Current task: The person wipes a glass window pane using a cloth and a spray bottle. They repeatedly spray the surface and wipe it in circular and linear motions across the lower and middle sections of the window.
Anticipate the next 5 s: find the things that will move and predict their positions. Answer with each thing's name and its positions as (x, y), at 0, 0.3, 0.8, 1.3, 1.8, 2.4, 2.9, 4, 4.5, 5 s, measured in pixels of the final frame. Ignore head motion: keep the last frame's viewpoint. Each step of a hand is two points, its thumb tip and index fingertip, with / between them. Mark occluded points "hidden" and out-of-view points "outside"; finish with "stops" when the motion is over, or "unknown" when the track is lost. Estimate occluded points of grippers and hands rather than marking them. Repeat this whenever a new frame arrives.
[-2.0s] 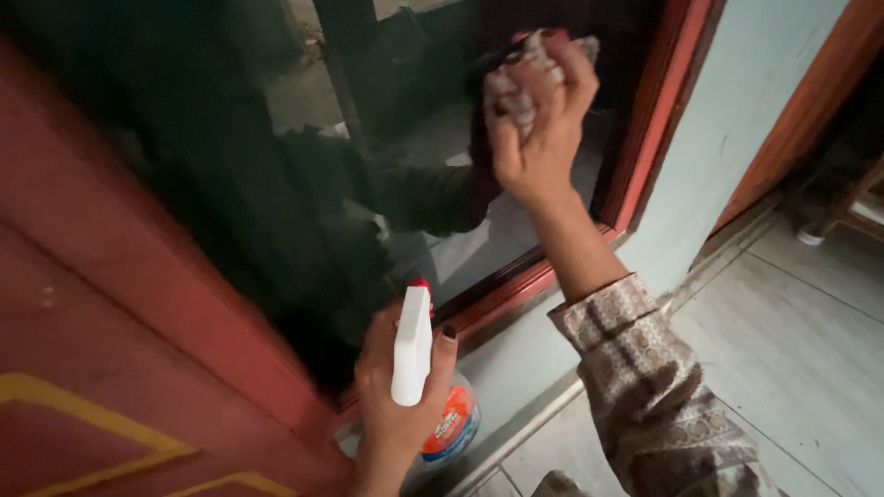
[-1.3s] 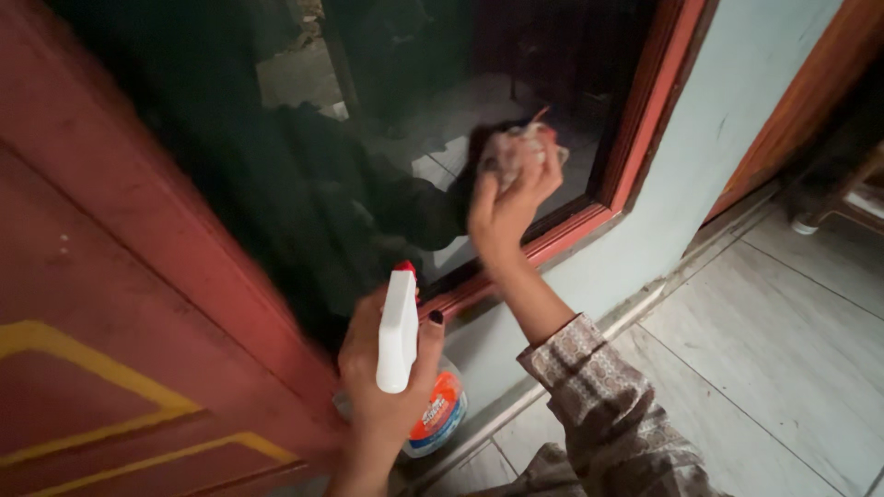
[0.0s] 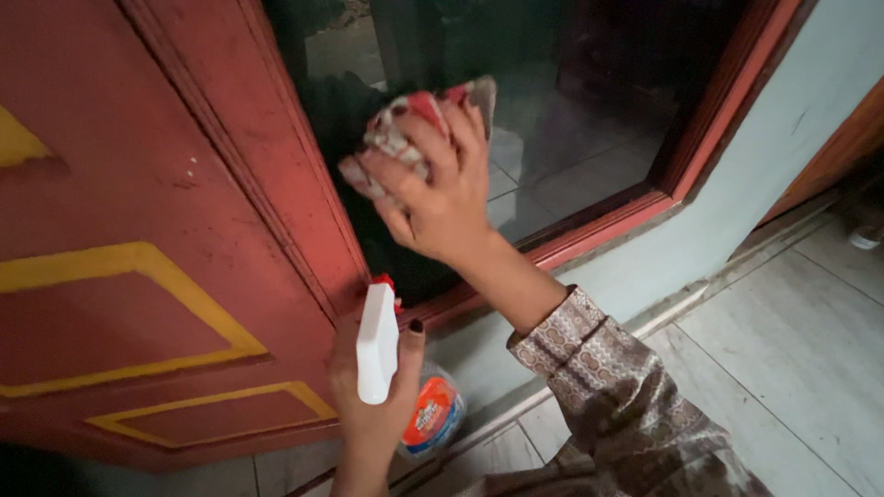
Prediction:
spray bottle with white trigger head and orange label: (403, 376) (400, 374) (404, 371) (390, 373) (392, 382) (385, 380) (373, 382) (362, 385) (363, 390) (369, 384)
red and white patterned cloth: (418, 134) (465, 180) (534, 118) (441, 177) (485, 109) (402, 116) (429, 229) (405, 224) (415, 245) (414, 256)
left hand: (414, 330)/(387, 299) (409, 326)/(382, 294) (417, 325)/(394, 286) (406, 321)/(373, 295) (405, 332)/(377, 302) (399, 333)/(372, 301) (380, 331)/(355, 307) (372, 334)/(342, 310) (372, 335)/(342, 306) (374, 337)/(354, 314)
right hand: (377, 188)/(369, 161) (429, 223)/(431, 204) (500, 144)/(510, 108) (411, 220)/(403, 200) (444, 141)/(450, 109) (362, 170)/(343, 145) (416, 269)/(397, 268) (376, 268)/(361, 261) (406, 288)/(383, 282) (397, 302)/(382, 295)

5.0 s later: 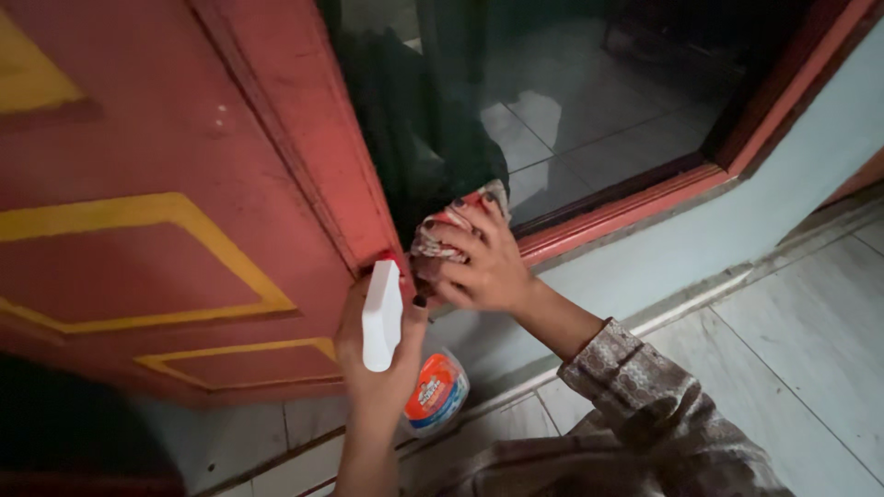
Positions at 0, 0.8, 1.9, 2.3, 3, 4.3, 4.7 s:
spray bottle with white trigger head and orange label: (407, 353) (419, 355) (459, 349) (461, 356) (450, 347) (526, 317) (554, 304)
red and white patterned cloth: (459, 229) (546, 214) (527, 199) (639, 168) (534, 224) (603, 173) (662, 97)
left hand: (414, 307)/(397, 283) (428, 311)/(406, 283) (472, 309)/(449, 272) (475, 317)/(453, 284) (460, 302)/(438, 283) (543, 278)/(534, 247) (580, 272)/(566, 241)
right hand: (437, 275)/(423, 267) (519, 266)/(521, 253) (493, 235)/(496, 210) (622, 183)/(651, 140) (503, 250)/(524, 208) (565, 193)/(588, 157) (617, 127)/(627, 84)

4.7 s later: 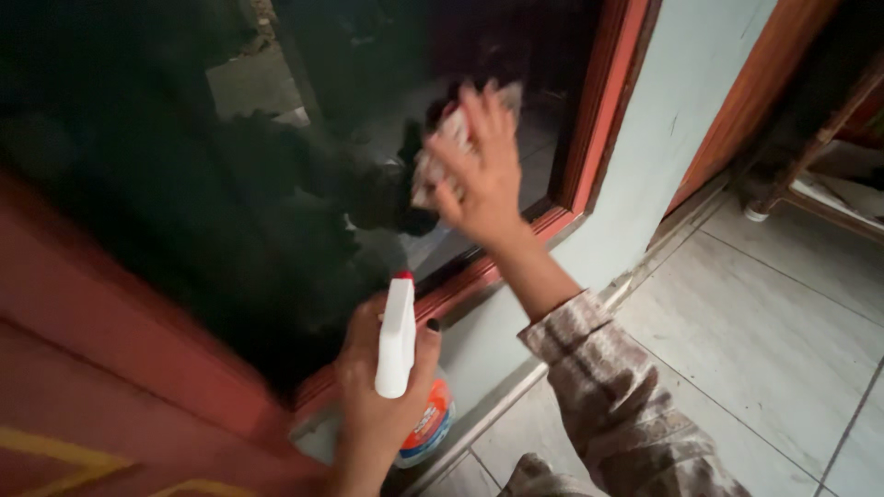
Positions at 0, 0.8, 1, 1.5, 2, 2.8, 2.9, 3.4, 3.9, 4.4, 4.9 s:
spray bottle with white trigger head and orange label: (409, 377) (445, 367) (456, 370) (459, 375) (451, 381) (446, 383) (445, 383) (401, 413) (362, 446) (349, 451) (346, 469)
red and white patterned cloth: (463, 142) (532, 183) (528, 203) (489, 223) (546, 190) (497, 230) (513, 219) (533, 199) (435, 262) (416, 297) (475, 265)
left hand: (427, 334)/(407, 304) (463, 327)/(446, 301) (472, 332)/(455, 298) (474, 337)/(453, 303) (466, 343)/(447, 312) (460, 346)/(441, 317) (460, 349)/(441, 318) (415, 375)/(391, 347) (374, 399)/(342, 378) (359, 406)/(325, 384) (356, 421)/(322, 404)
right hand: (432, 176)/(428, 135) (523, 196)/(541, 162) (520, 217)/(552, 186) (480, 245)/(495, 219) (540, 196)/(558, 186) (489, 242)/(514, 224) (502, 232)/(525, 216) (527, 205)/(546, 194) (428, 278)/(452, 258) (421, 314)/(414, 297) (462, 274)/(466, 251)

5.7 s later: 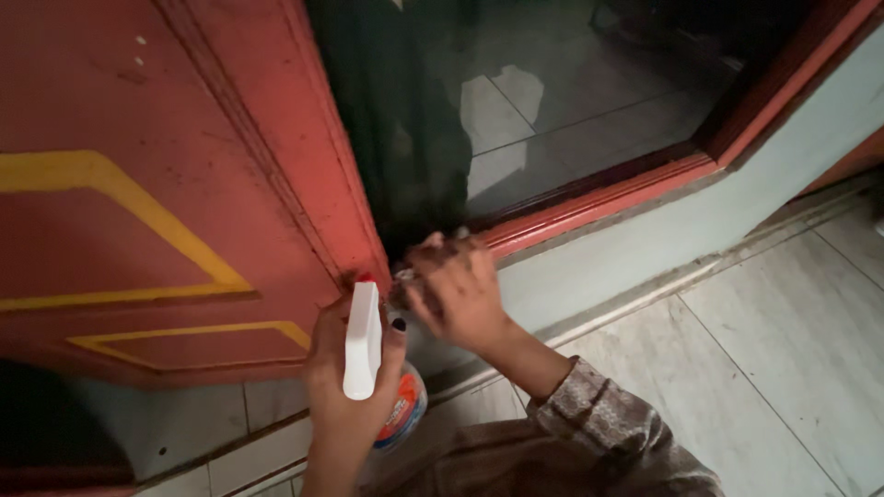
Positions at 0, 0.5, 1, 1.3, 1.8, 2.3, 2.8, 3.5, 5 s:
spray bottle with white trigger head and orange label: (378, 373) (408, 364) (398, 366) (376, 377) (380, 378) (447, 347) (519, 325) (558, 329) (626, 294)
red and white patterned cloth: (431, 268) (460, 263) (585, 206) (540, 216) (432, 258) (528, 230) (670, 195) (645, 202) (760, 105)
left hand: (393, 331)/(363, 304) (422, 324)/(394, 295) (415, 328)/(390, 296) (393, 332)/(363, 305) (391, 333)/(362, 302) (466, 309)/(441, 272) (543, 295)/(524, 253) (578, 299)/(570, 265) (658, 268)/(645, 225)
right hand: (414, 283)/(416, 256) (449, 283)/(439, 260) (579, 222)/(586, 192) (529, 229)/(537, 208) (410, 286)/(404, 267) (514, 252)/(517, 230) (662, 205)/(668, 176) (636, 201)/(652, 184) (765, 103)/(793, 93)

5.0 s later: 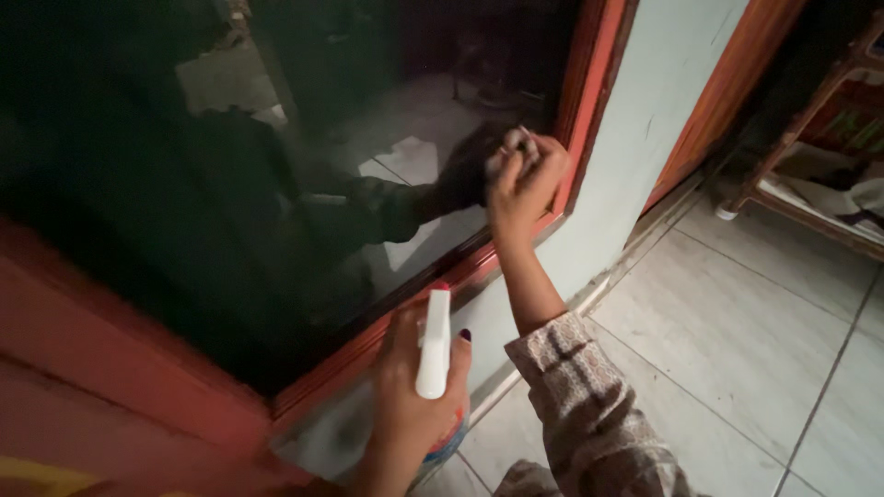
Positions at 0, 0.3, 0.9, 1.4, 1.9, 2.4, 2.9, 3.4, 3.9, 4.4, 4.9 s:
spray bottle with white trigger head and orange label: (438, 380) (409, 379) (359, 386) (300, 406) (275, 431) (313, 418) (356, 383) (364, 382) (356, 405) (350, 420) (335, 425)
red and white patterned cloth: (515, 156) (473, 178) (501, 102) (379, 203) (436, 109) (355, 244) (496, 106) (501, 128) (498, 174) (496, 189) (467, 211)
left hand: (459, 341)/(435, 303) (430, 336)/(407, 303) (381, 341)/(361, 310) (320, 355)/(296, 321) (290, 373)/(266, 334) (334, 361)/(310, 324) (374, 336)/(354, 303) (380, 337)/(363, 303) (379, 357)/(356, 318) (369, 365)/(344, 327) (357, 371)/(329, 333)
right hand: (518, 154)/(533, 141) (452, 195)/(474, 159) (493, 112)/(537, 73) (371, 237)/(386, 178) (429, 122)/(466, 65) (341, 284)/(337, 235) (487, 118)/(510, 61) (491, 148)/(513, 94) (493, 192)/(510, 150) (494, 197)/(504, 172) (469, 210)/(479, 203)

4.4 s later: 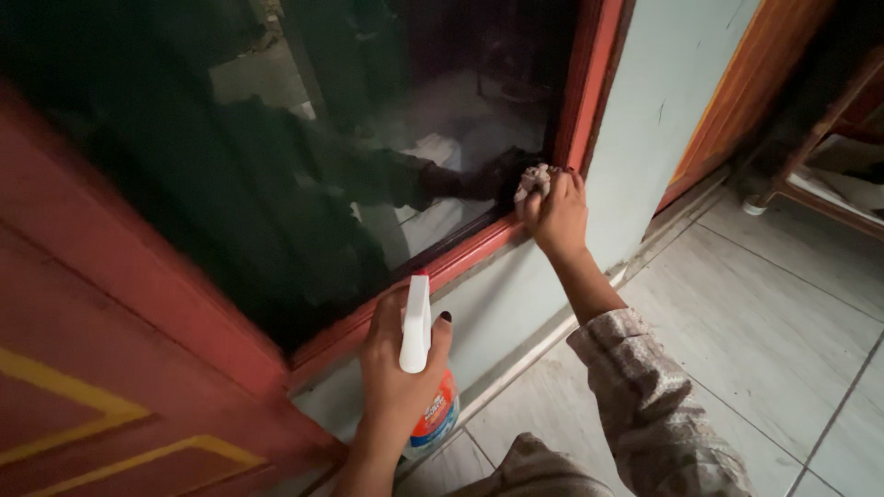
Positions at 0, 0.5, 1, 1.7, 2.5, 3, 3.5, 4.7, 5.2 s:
spray bottle with white trigger head and orange label: (424, 364) (411, 368) (408, 372) (403, 374) (377, 389) (378, 389) (372, 388) (381, 387) (404, 349)
red and white patterned cloth: (539, 186) (512, 205) (454, 270) (524, 209) (415, 280) (467, 211) (524, 164) (504, 130) (484, 187)
left hand: (440, 322)/(420, 290) (429, 327)/(407, 295) (425, 329)/(407, 296) (420, 335)/(397, 301) (389, 346)/(373, 317) (391, 347)/(374, 316) (385, 342)/(365, 317) (393, 340)/(376, 316) (424, 298)/(404, 271)
right hand: (537, 193)/(547, 172) (514, 204)/(523, 199) (437, 286)/(445, 257) (518, 206)/(528, 189) (411, 296)/(410, 268) (470, 215)/(474, 191) (531, 155)/(538, 143) (501, 140)/(517, 103) (477, 201)/(498, 167)

